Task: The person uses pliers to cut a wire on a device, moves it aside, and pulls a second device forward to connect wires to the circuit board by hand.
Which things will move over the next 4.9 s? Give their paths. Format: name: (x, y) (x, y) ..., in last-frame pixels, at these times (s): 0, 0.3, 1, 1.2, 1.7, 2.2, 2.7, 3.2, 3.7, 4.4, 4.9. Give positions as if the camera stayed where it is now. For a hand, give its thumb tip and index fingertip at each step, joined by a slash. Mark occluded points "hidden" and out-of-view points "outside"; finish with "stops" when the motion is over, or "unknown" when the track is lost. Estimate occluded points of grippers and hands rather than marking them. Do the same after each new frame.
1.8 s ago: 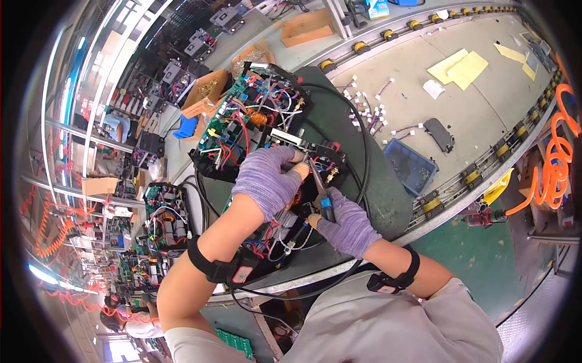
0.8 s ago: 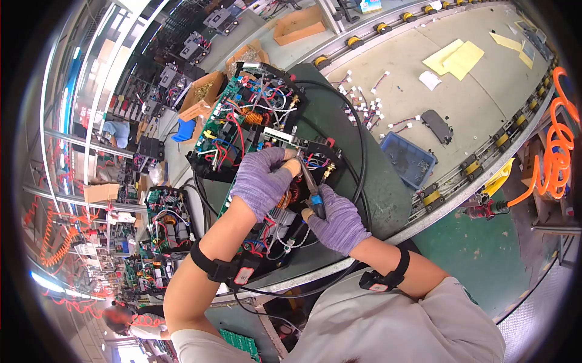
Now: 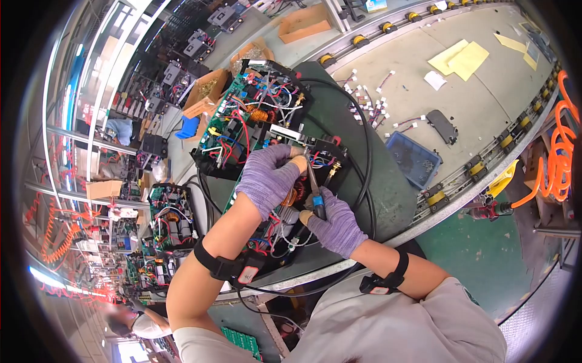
left hand: (304, 162)/(304, 156) (304, 162)/(303, 156) (302, 161)/(301, 160) (302, 157)/(299, 158) (304, 157)/(301, 157) (303, 158)/(301, 154) (298, 150)/(305, 123) stops
right hand: (303, 216)/(312, 198) (301, 214)/(311, 194) (303, 216)/(305, 202) (302, 215)/(304, 200) (301, 214)/(303, 196) (298, 213)/(299, 198) (301, 215)/(303, 199) (298, 212)/(297, 197) (299, 208)/(302, 192) (299, 212)/(299, 196) (303, 212)/(303, 198)

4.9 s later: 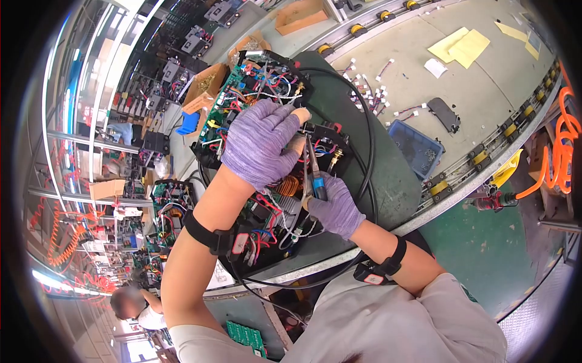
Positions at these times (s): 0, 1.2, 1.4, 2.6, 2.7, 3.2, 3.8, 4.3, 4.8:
left hand: (297, 140)/(304, 113) (295, 139)/(304, 114) (295, 139)/(306, 113) (295, 139)/(306, 113) (295, 139)/(306, 113) (295, 139)/(304, 113) (292, 138)/(303, 113) (295, 138)/(305, 113) (287, 149)/(300, 103)
right hand: (303, 202)/(303, 188) (305, 202)/(308, 180) (305, 203)/(307, 182) (306, 203)/(305, 184) (305, 203)/(304, 184) (300, 203)/(299, 187) (300, 204)/(300, 188) (297, 201)/(298, 186) (312, 212)/(317, 190)

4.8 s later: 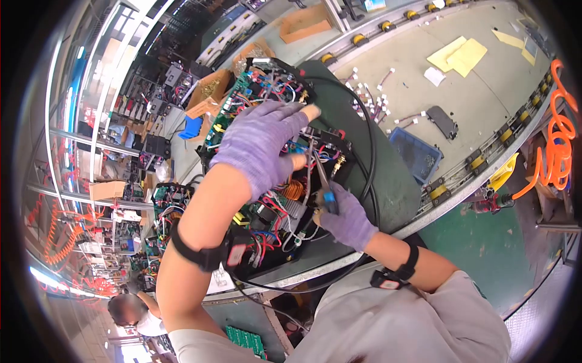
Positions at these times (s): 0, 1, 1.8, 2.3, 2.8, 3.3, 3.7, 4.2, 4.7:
blue-handled needle-nose pliers: (326, 186) (316, 99) (347, 151) (322, 164) (319, 165) stops
open black device with circuit boards and wires: (280, 195) (285, 197) (282, 195) (279, 191) (282, 188) (281, 188) (281, 187) (279, 186) (278, 184)
left hand: (297, 152)/(311, 108) (260, 264)/(260, 251) (306, 145)/(301, 139) (303, 148)/(303, 140) (301, 137)/(300, 133) (300, 136)/(301, 133) (300, 138)/(300, 137) (287, 129)/(282, 107) (288, 128)/(281, 109)
right hand: (317, 215)/(322, 194) (317, 131)/(322, 100) (328, 188)/(332, 165) (311, 195)/(326, 165) (308, 192)/(316, 166) (308, 192)/(307, 177) (315, 191)/(313, 177) (309, 190)/(305, 180) (311, 193)/(307, 178)

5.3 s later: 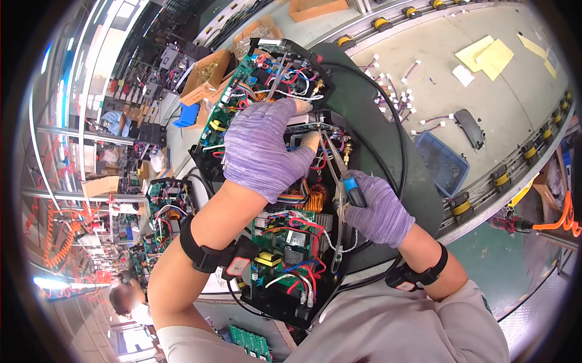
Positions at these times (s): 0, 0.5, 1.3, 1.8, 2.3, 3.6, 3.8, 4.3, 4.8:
left hand: (307, 136)/(299, 108) (311, 132)/(303, 104) (312, 136)/(308, 107) (314, 138)/(308, 109) (311, 135)/(307, 107) (314, 137)/(312, 105) (315, 138)/(315, 106) stops
right hand: (342, 210)/(343, 186) (338, 204)/(342, 174) (342, 208)/(350, 171) (337, 210)/(336, 179) (339, 210)/(335, 184) (346, 210)/(352, 171) (348, 209)/(354, 174) (340, 208)/(344, 176) (337, 209)/(330, 189)

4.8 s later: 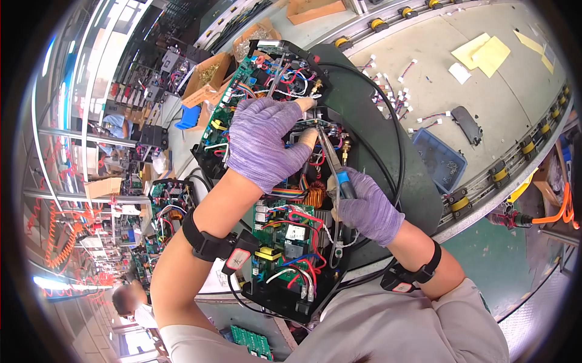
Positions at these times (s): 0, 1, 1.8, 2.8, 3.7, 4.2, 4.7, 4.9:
right hand: (335, 204)/(328, 185) (321, 194)/(325, 173) (322, 199)/(327, 173) (318, 196)/(321, 174) (314, 197)/(326, 170) (327, 199)/(339, 170) (328, 198)/(345, 164) (329, 198)/(345, 163)

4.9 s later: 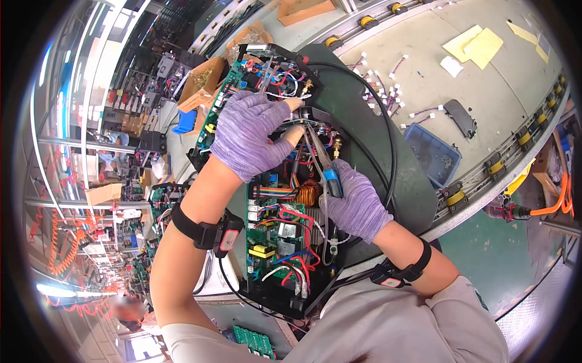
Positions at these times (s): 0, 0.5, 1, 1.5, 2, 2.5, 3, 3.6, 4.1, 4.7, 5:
blue-handled needle-nose pliers: (327, 166) (329, 165) (328, 164) (332, 169) (328, 163) (326, 164) (325, 165) (385, 179) (355, 101) (339, 105) (343, 121)
open black device with circuit boards and wires: (289, 208) (289, 207) (289, 208) (287, 210) (288, 210) (287, 209) (287, 210) (246, 260) (291, 210) (299, 206) (255, 177)
left hand: (298, 131)/(299, 104) (298, 129)/(301, 102) (298, 131)/(299, 102) (297, 132)/(297, 102) (297, 129)/(299, 101) (296, 129)/(294, 106) (296, 130)/(300, 103) (187, 292)/(140, 243) (276, 315)/(265, 265) (272, 302)/(261, 258) (195, 239)/(203, 204)
right hand: (319, 196)/(336, 161) (325, 194)/(336, 165) (321, 196)/(322, 176) (325, 201)/(335, 169) (319, 196)/(327, 169) (318, 194)/(321, 176) (315, 197)/(313, 178) (380, 218)/(382, 181) (351, 141)/(359, 106) (335, 134)/(338, 97) (329, 149)/(347, 111)

